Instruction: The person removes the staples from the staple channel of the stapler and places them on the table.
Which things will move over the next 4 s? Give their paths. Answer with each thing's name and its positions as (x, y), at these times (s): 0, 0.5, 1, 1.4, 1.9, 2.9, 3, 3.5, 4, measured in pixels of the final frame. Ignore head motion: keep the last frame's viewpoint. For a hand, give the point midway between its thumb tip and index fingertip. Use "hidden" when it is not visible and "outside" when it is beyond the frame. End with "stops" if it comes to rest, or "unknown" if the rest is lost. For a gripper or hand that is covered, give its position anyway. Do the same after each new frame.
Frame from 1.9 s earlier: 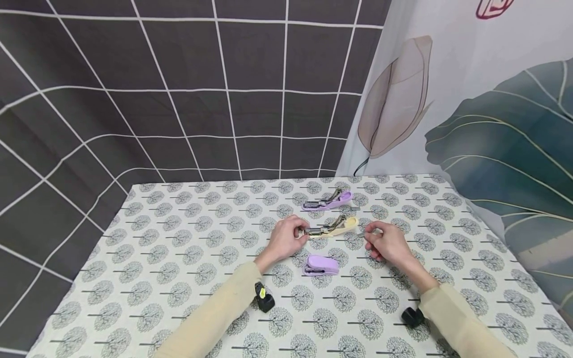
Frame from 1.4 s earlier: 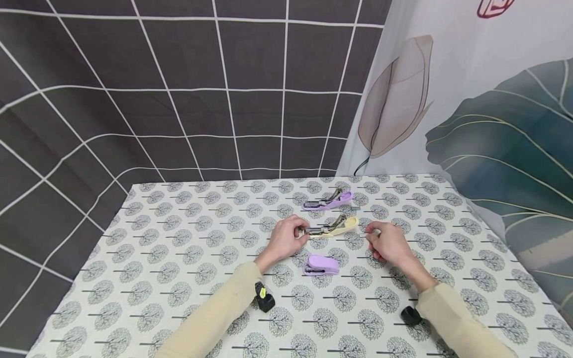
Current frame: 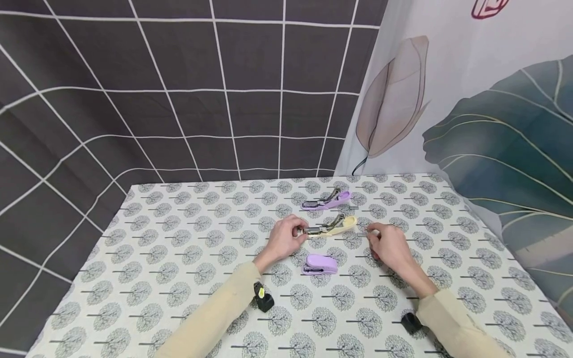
left hand: (311, 233) (310, 232) (300, 248) (314, 267) stops
right hand: (373, 232) (361, 241) (327, 258) (315, 262) (315, 263) (336, 261) (337, 261) (343, 260) (351, 261)

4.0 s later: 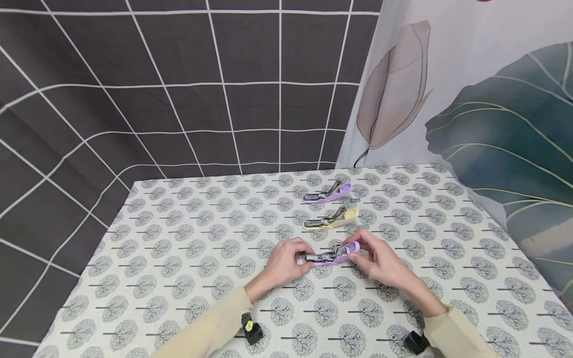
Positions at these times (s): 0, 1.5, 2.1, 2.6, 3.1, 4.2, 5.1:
light purple stapler: (329, 256) (325, 257) (336, 251) (337, 251) (339, 251) (344, 249) (347, 248)
right hand: (353, 254) (331, 263) (320, 263) (316, 264) (317, 264) (317, 259) (322, 257)

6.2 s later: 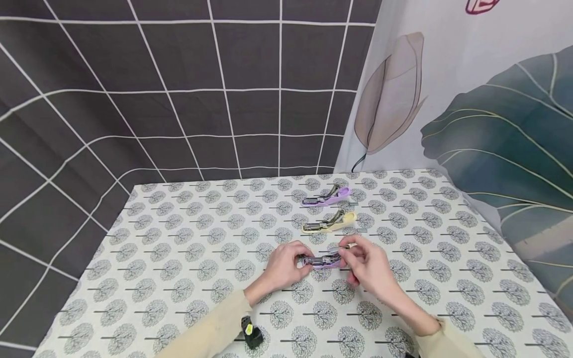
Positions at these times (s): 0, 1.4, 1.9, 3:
silver staple strip: (343, 248) (385, 246) (388, 253) (383, 259)
right hand: (343, 252) (383, 248) (385, 256) (379, 262)

